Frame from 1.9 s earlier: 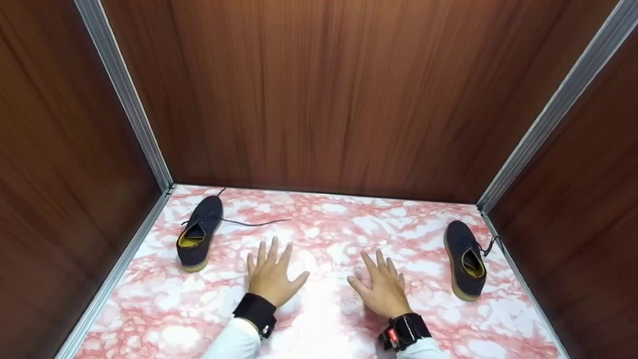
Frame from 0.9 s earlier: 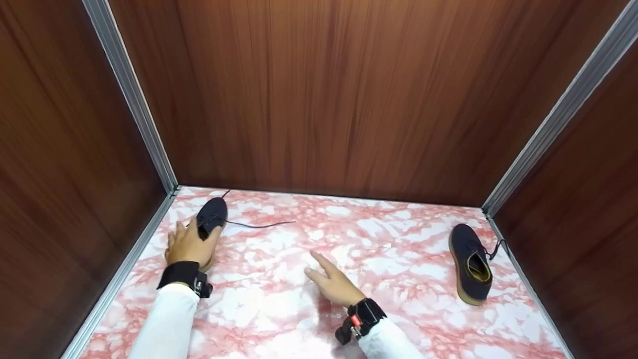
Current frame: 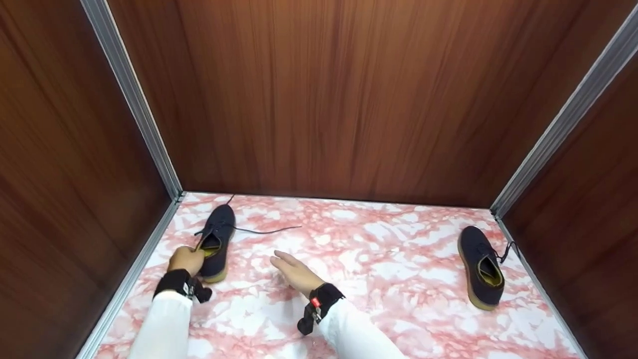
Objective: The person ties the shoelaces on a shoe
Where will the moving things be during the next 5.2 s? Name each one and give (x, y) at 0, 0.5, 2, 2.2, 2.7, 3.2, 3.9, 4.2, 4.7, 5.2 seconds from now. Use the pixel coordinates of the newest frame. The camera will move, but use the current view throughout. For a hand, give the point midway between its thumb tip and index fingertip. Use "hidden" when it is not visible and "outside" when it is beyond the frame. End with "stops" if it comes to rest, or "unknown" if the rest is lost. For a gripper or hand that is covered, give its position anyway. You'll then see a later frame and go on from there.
navy lace-up shoe with yellow lining: (215, 242) (242, 260) (334, 289) (343, 293) (351, 298) stops
left hand: (205, 250) (232, 264) (328, 294) (338, 300) (345, 310) (343, 311) (335, 293) (338, 288) (338, 279) (336, 275)
right hand: (278, 250) (273, 257) (348, 286) (357, 291) (365, 298) (364, 303) (372, 279) (370, 276) (370, 274) (380, 264)

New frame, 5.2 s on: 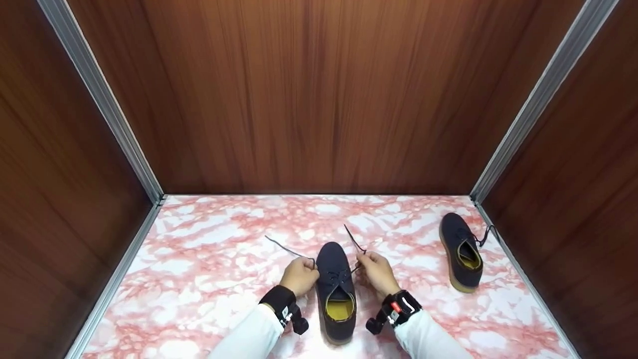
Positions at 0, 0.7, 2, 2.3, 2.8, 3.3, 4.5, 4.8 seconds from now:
left hand: (320, 268) (352, 244) (355, 264) (357, 263) (357, 260) (358, 257) (351, 258) (351, 258)
right hand: (362, 255) (384, 244) (369, 225) (360, 226) (356, 235) (353, 240) (374, 251) (371, 271)

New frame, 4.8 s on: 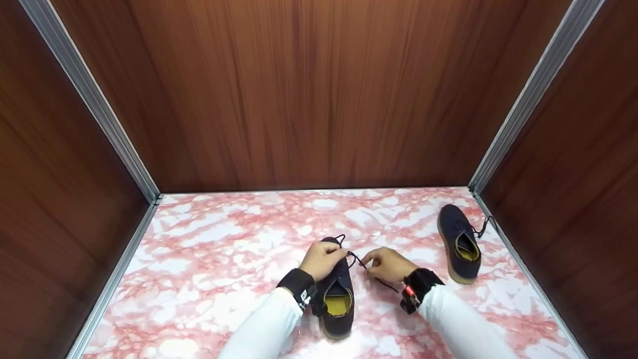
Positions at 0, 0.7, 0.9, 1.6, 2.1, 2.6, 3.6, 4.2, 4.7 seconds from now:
left hand: (347, 253) (342, 251) (343, 251) (343, 250) (346, 248) (343, 251) (340, 252) (332, 252) (329, 252)
right hand: (369, 266) (376, 250) (378, 243) (372, 235) (362, 253) (355, 263) (368, 263) (370, 256) (358, 252)

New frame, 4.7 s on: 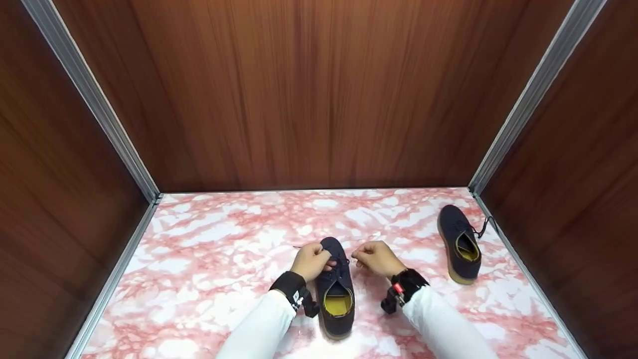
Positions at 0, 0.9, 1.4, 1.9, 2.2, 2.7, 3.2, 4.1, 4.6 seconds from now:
left hand: (329, 252) (328, 255) (327, 255) (328, 254) (335, 251) (331, 242) (327, 235) (320, 232) (313, 230)
right hand: (359, 252) (349, 257) (355, 261) (362, 242) (366, 229) (371, 223) (360, 231) (369, 224) (379, 220)

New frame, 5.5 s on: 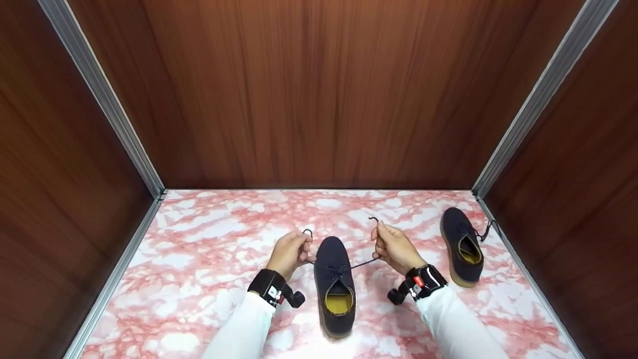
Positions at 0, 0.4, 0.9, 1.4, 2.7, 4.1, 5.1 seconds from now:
left hand: (315, 235) (314, 239) (316, 243) (313, 245) (302, 256) (306, 261) (310, 273)
right hand: (380, 227) (375, 228) (384, 231) (387, 232) (395, 245) (387, 255) (386, 244)

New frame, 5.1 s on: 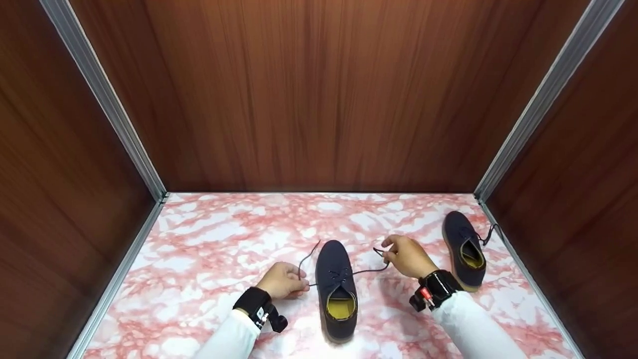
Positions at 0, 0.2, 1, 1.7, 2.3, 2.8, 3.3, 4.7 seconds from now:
left hand: (311, 277) (313, 277) (321, 271) (322, 275) (321, 270) (322, 264) (322, 261) (313, 260)
right hand: (388, 249) (389, 249) (378, 232) (336, 235) (349, 258) (338, 281) (335, 284) (342, 268)

